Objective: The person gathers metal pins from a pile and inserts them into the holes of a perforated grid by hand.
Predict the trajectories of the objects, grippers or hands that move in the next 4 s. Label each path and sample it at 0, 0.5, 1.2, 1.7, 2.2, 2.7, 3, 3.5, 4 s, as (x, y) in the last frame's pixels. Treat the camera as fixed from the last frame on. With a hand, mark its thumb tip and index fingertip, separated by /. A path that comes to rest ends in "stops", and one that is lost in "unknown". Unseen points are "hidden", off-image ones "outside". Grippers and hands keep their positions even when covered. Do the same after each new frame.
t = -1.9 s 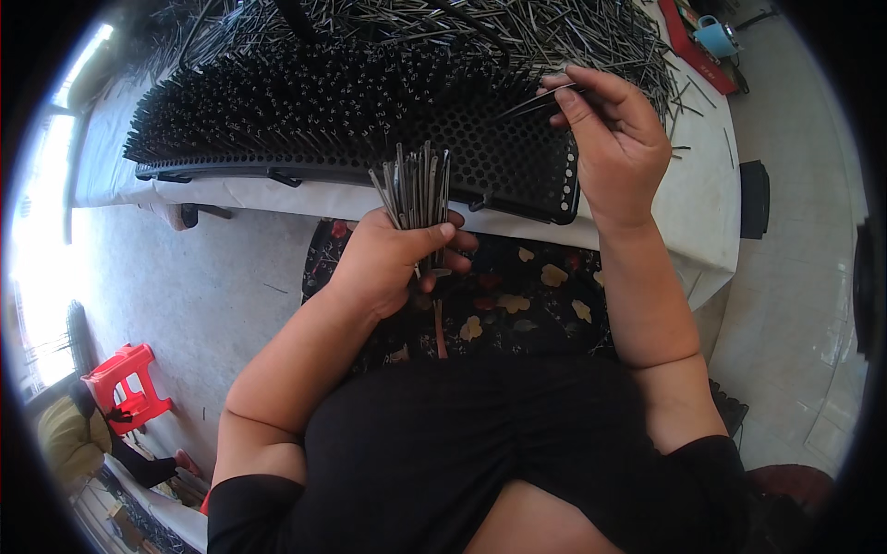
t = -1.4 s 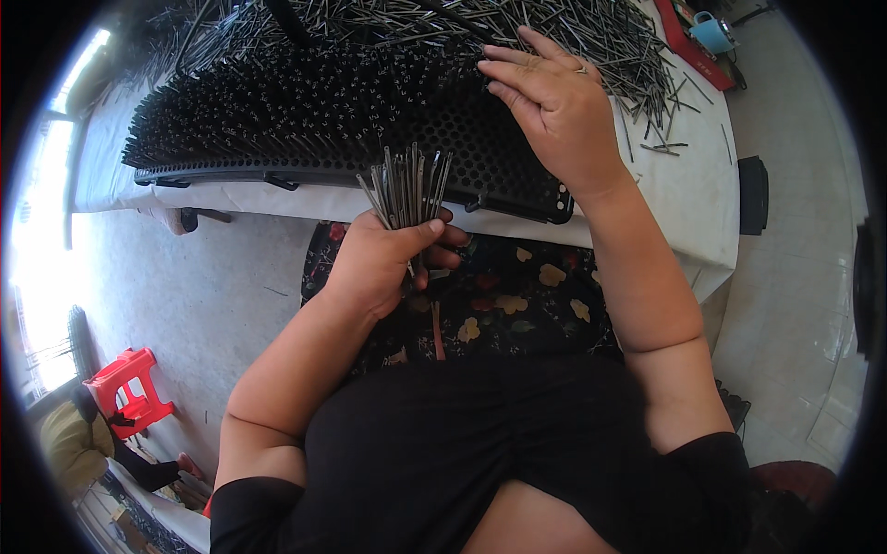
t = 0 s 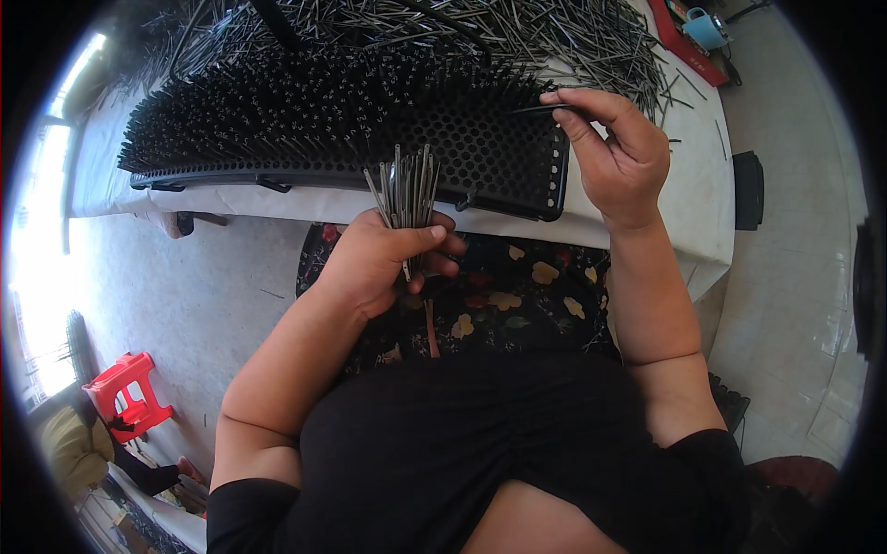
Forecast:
bundle of metal pins: (406, 198) (405, 199) (409, 202) (430, 175) (443, 203) (418, 194) (415, 197) (421, 196) (439, 208)
small pinch of metal pins: (547, 108) (538, 88) hidden hidden hidden hidden hidden hidden hidden
left hand: (436, 231)/(443, 226) (435, 229)/(443, 227) (430, 217)/(446, 213) (447, 189)/(497, 177) (473, 232)/(484, 220) (445, 220)/(453, 220) (442, 219)/(454, 217) (448, 220)/(459, 216) (468, 235)/(482, 221)
right hand: (558, 110)/(561, 96) (531, 95)/(529, 80) (529, 115)/(520, 90) (457, 304)/(453, 267) (497, 179)/(489, 148) (610, 108)/(619, 93) (572, 109)/(574, 98) (561, 131)/(565, 116) (513, 206)/(511, 181)

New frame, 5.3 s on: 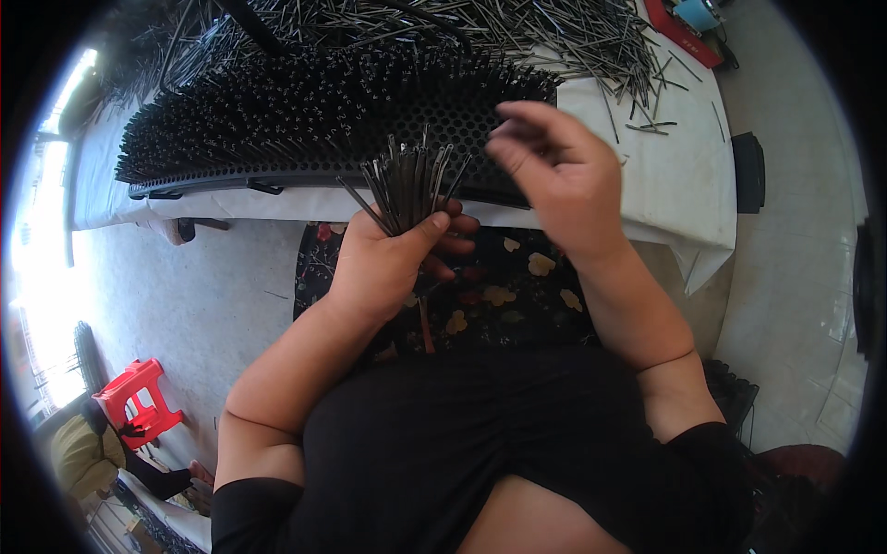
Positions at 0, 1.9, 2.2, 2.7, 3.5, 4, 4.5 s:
left hand: (442, 214)/(454, 205) (423, 216)/(438, 211) (429, 217)/(440, 210) (427, 215)/(437, 208) (425, 209)/(437, 205) (423, 207)/(436, 200) (439, 217)/(453, 195)
right hand: (502, 143)/(502, 124) (486, 64)/(491, 54) (487, 65)/(489, 53) (464, 76)/(448, 62) (497, 97)/(495, 81) (491, 117)/(498, 79) (465, 176)/(462, 155)

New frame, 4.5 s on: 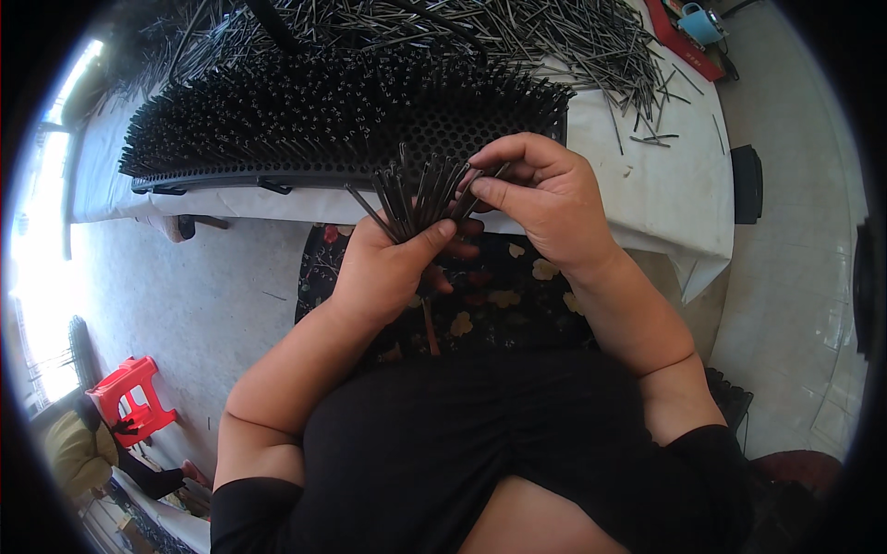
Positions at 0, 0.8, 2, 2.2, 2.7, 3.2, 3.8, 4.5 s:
bundle of metal pins: (416, 205) (406, 195) (423, 202) (407, 188) (397, 186) (436, 211) (431, 204) (419, 198)
left hand: (448, 223)/(461, 202) (434, 214)/(448, 213) (457, 226)/(466, 212) (443, 210)/(458, 205) (428, 200)/(443, 199) (465, 234)/(471, 236) (454, 228)/(461, 227) (453, 223)/(459, 212)
right hand: (477, 183)/(473, 163) (595, 107)/(601, 92) (479, 174)/(481, 154) (484, 222)/(487, 188) (480, 323)/(462, 312) (551, 87)/(552, 61) (506, 97)/(504, 70) (585, 124)/(589, 102)

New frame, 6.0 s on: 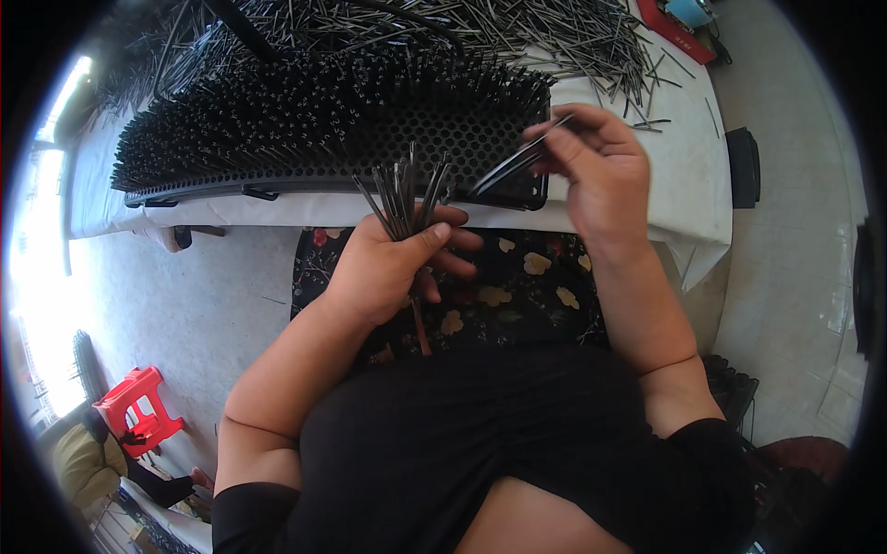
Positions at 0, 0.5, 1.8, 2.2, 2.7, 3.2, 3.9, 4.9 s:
bundle of metal pins: (405, 204) (397, 201) (379, 200) (383, 206) (393, 206) (395, 203) (386, 195) (381, 194)
small pinch of metal pins: (521, 158) (558, 112) hidden hidden hidden hidden hidden hidden
left hand: (440, 224)/(455, 213) (430, 219)/(444, 219) (422, 227)/(419, 223) (407, 215)/(421, 212) (413, 214)/(436, 211) (413, 213)/(430, 209) (405, 211)/(421, 210) (404, 212)/(422, 203)
right hand: (556, 130)/(552, 109) (558, 115)/(563, 96) (507, 78)/(509, 57) (476, 84)/(477, 72) (476, 80)/(476, 68) (437, 88)/(434, 81) (428, 89)/(414, 71) (437, 144)/(430, 103)

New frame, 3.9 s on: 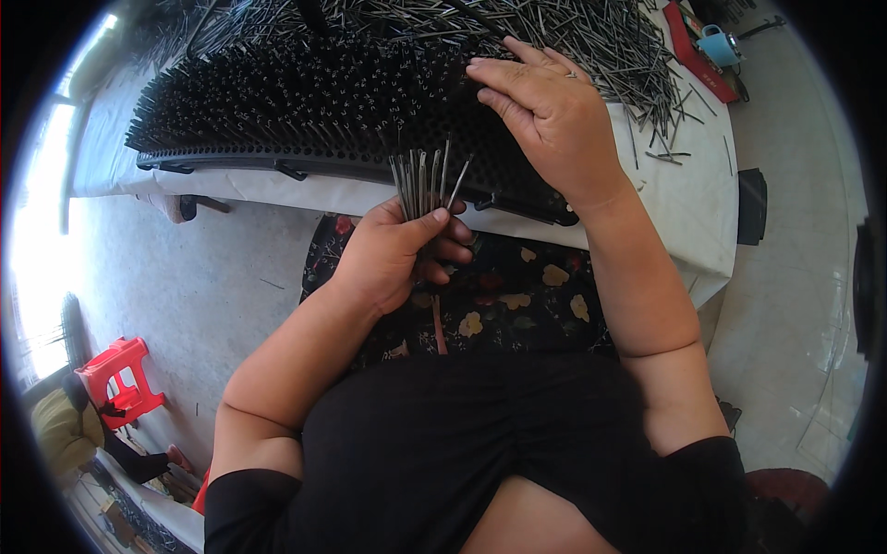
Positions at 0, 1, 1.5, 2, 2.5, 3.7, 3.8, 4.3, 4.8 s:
bundle of metal pins: (423, 191) (423, 190) (427, 194) (426, 192) (444, 199) (445, 196) (465, 204) (448, 203) (448, 204)
small pinch of metal pins: hidden hidden hidden hidden hidden hidden (498, 182) (611, 146) (597, 145)
left hand: (441, 210)/(455, 210) (444, 211)/(462, 204) (444, 212)/(460, 212) (442, 214)/(457, 214) (460, 225)/(481, 215) (454, 214)/(471, 211) (473, 225)/(491, 222) (462, 226)/(478, 223) (462, 225)/(478, 222)
right hand: (486, 93)/(476, 74) (492, 150)/(492, 108) (568, 110)/(577, 89) (517, 105)/(518, 85) (481, 171)/(476, 135) (511, 168)/(515, 136) (494, 193)/(493, 149) (631, 147)/(640, 129) (598, 147)/(602, 132)

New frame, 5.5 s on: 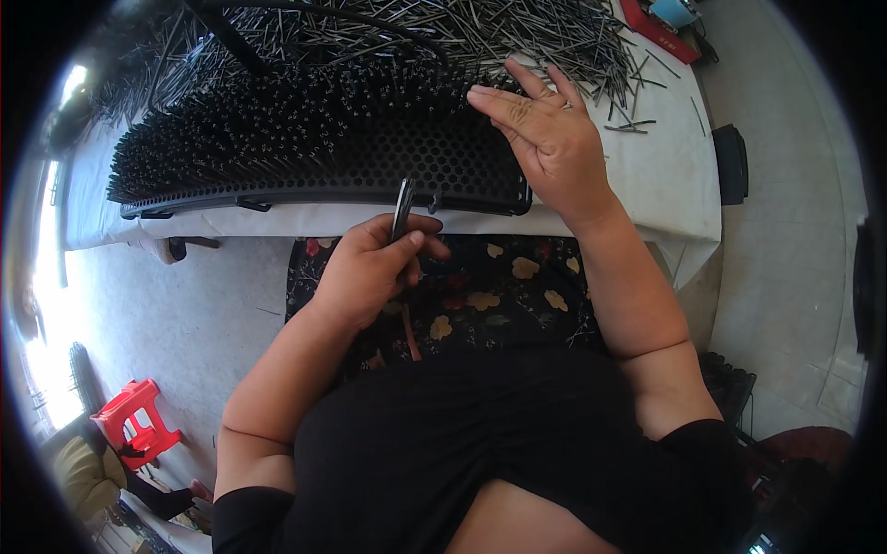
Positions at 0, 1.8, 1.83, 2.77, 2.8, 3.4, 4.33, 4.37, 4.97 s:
bundle of metal pins: (402, 213) (428, 228) (428, 228) (417, 216) (418, 185) (407, 128) hidden hidden hidden
left hand: (418, 236)/(435, 229) (436, 253)/(460, 243) (435, 253)/(460, 243) (428, 245)/(445, 234) (426, 243)/(439, 229) (427, 249)/(427, 225) (402, 244)/(399, 233) (391, 246)/(386, 236) (371, 238)/(359, 229)
right hand: (498, 119)/(474, 99) (518, 127)/(519, 121) (521, 124)/(523, 119) (435, 184)/(423, 162) (439, 158)/(432, 134) (422, 129)/(415, 113) (415, 109)/(404, 83) (435, 92)/(428, 66) (573, 80)/(591, 25)

